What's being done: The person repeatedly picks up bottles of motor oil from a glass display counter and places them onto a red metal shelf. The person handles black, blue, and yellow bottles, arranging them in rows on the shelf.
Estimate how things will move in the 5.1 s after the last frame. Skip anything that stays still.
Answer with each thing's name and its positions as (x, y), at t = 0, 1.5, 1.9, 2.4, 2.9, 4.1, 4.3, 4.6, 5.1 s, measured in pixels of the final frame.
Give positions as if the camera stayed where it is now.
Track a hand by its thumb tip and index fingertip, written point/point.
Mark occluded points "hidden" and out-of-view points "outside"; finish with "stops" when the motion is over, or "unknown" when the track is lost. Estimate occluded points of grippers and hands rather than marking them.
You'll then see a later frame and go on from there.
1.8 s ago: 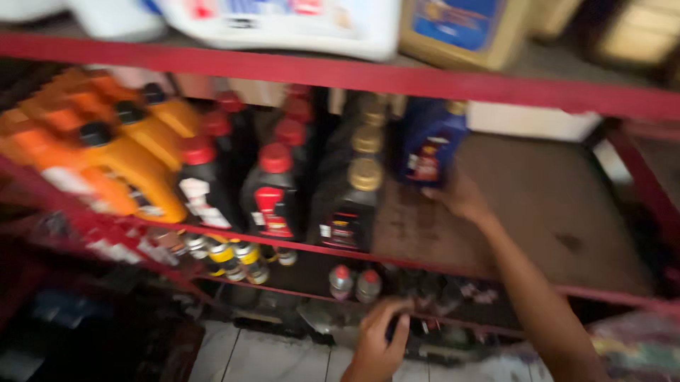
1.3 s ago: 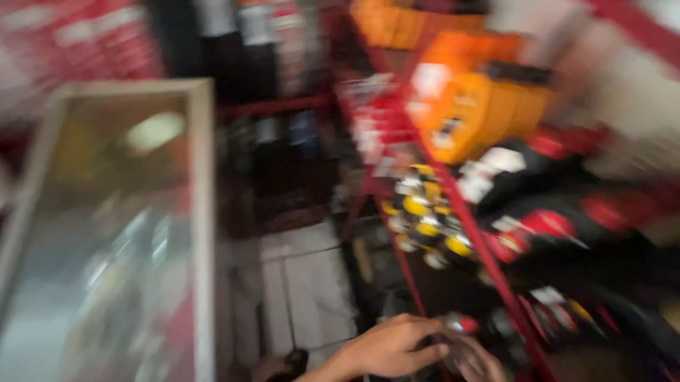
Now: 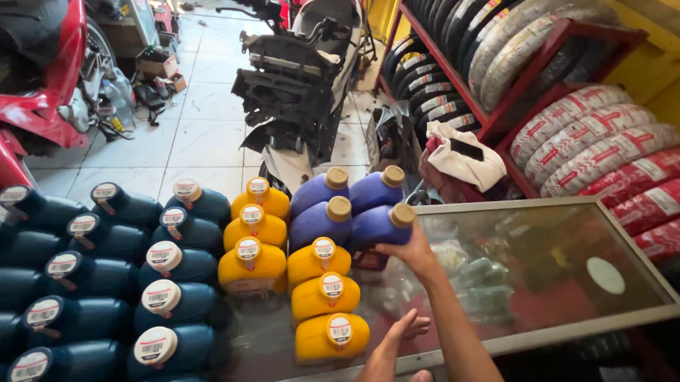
blue Yamaha oil bottle with red label: (379, 230) outside hidden hidden hidden hidden hidden hidden hidden
left hand: (431, 370)/(415, 311) outside outside unknown
right hand: (377, 249)/(395, 210) outside outside outside unknown

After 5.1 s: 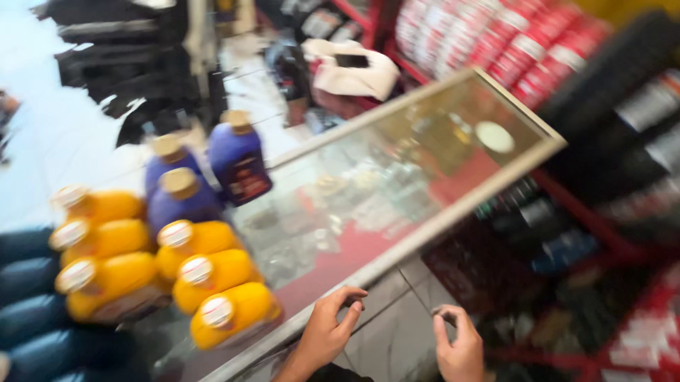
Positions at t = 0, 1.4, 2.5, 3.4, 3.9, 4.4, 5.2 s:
blue Yamaha oil bottle with red label: (240, 161) (388, 239) outside outside outside outside outside
left hand: (359, 304)/(363, 293) (369, 266)/(350, 235) outside outside outside outside (411, 328)/(418, 302)
right hand: (437, 316)/(440, 312) (399, 235)/(403, 218) outside outside outside unknown

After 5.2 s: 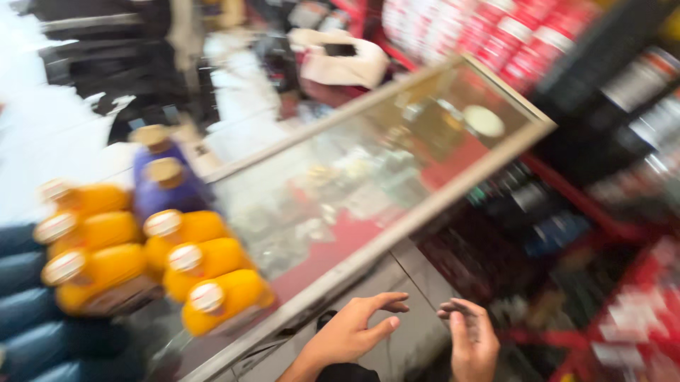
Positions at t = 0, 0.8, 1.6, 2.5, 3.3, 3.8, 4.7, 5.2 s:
blue Super Matic oil bottle with blue label: (172, 193) (172, 193) (297, 179) (400, 253) (423, 334) outside hidden hidden
left hand: (397, 322)/(406, 295) (286, 294)/(264, 256) (309, 280)/(291, 255) (388, 248)/(378, 238) (411, 342)/(407, 305) outside outside outside
right hand: (455, 315)/(454, 302) (201, 191)/(194, 160) (288, 142)/(295, 115) (407, 252)/(415, 230) (427, 345)/(446, 324) outside unknown

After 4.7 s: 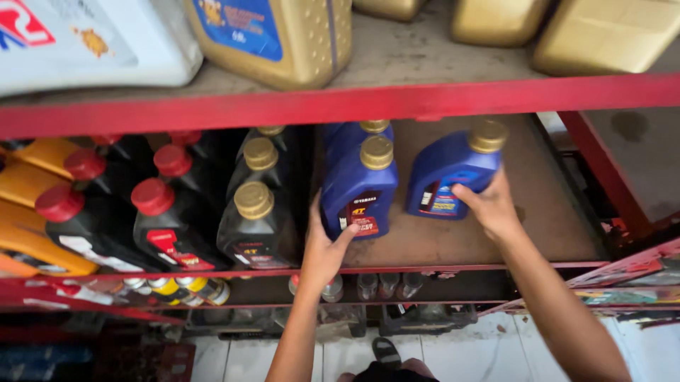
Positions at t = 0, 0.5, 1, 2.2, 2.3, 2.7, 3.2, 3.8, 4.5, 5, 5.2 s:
blue Yamaha oil bottle with red label: (330, 117) (330, 117) (330, 117) (330, 117) (330, 117) (330, 117) (342, 118) (344, 126) stops
blue Yamaha oil bottle with red label: (351, 141) (351, 141) (351, 141) (344, 150) (337, 159) (342, 167) stops
blue Yamaha oil bottle with red label: (359, 194) (361, 196) (361, 197) (371, 203) (370, 206) (365, 211) (360, 213) (363, 219) stops
blue Super Matic oil bottle with blue label: (452, 175) (426, 176) stops
left hand: (358, 225)/(322, 189) (344, 222)/(321, 191) (329, 219)/(322, 197) (397, 224)/(366, 214) (396, 226)/(368, 215) (396, 234)/(340, 226) (363, 237)/(312, 193) (335, 119)/(332, 110) (346, 117)/(325, 115) (347, 127)/(322, 121) (347, 129)/(322, 125)
right hand: (457, 187)/(477, 154) (423, 219)/(459, 184) (376, 226)/(389, 193) (366, 125)/(380, 110) (362, 134)/(374, 119) (396, 87)/(392, 87) (346, 99)/(356, 84) (344, 109)/(346, 102) (360, 47)/(363, 47) (339, 83)/(351, 65) (337, 78)/(347, 54)

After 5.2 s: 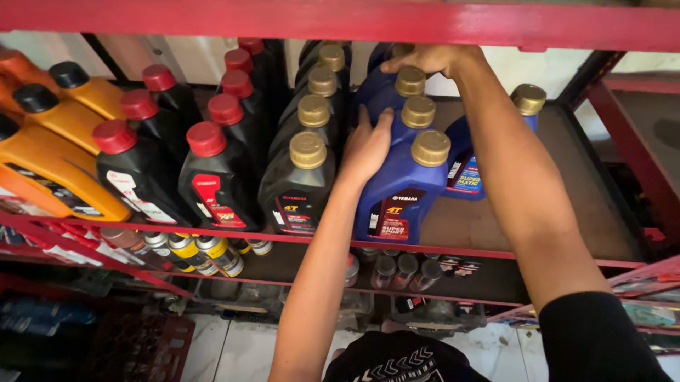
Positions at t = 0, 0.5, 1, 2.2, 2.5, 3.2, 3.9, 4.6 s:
blue Yamaha oil bottle with red label: (402, 193) (402, 193) (402, 193) (388, 202) (389, 200) (389, 197) (380, 203) (380, 203)
blue Super Matic oil bottle with blue label: (473, 159) (473, 159) (473, 159) (473, 159) (482, 155) (473, 207) hidden hidden
left hand: (388, 109)/(359, 105) (449, 150)/(394, 98) (452, 166)/(398, 99) (386, 238)/(340, 208) (390, 242)/(339, 210) (393, 249)/(339, 215) (252, 356)/(243, 344) outside
right hand: (383, 57)/(395, 35) outside outside (465, 188)/(492, 189) (475, 180)/(481, 148) (470, 238)/(468, 203) (350, 342)/(319, 330) outside

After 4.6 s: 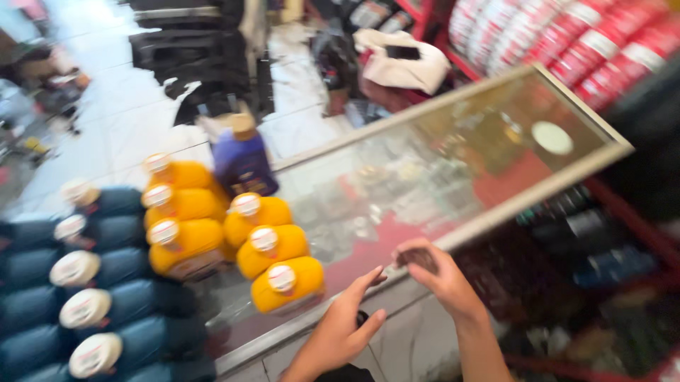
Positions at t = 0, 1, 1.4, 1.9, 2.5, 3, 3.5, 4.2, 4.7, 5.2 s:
blue Super Matic oil bottle with blue label: (243, 159) (295, 172) (443, 269) outside outside outside hidden hidden hidden hidden
left hand: (384, 319)/(380, 274) (265, 212)/(246, 180) (438, 328)/(414, 259) outside outside outside unknown
right hand: (410, 270)/(401, 252) (297, 164)/(312, 139) (451, 247)/(473, 237) outside outside outside unknown

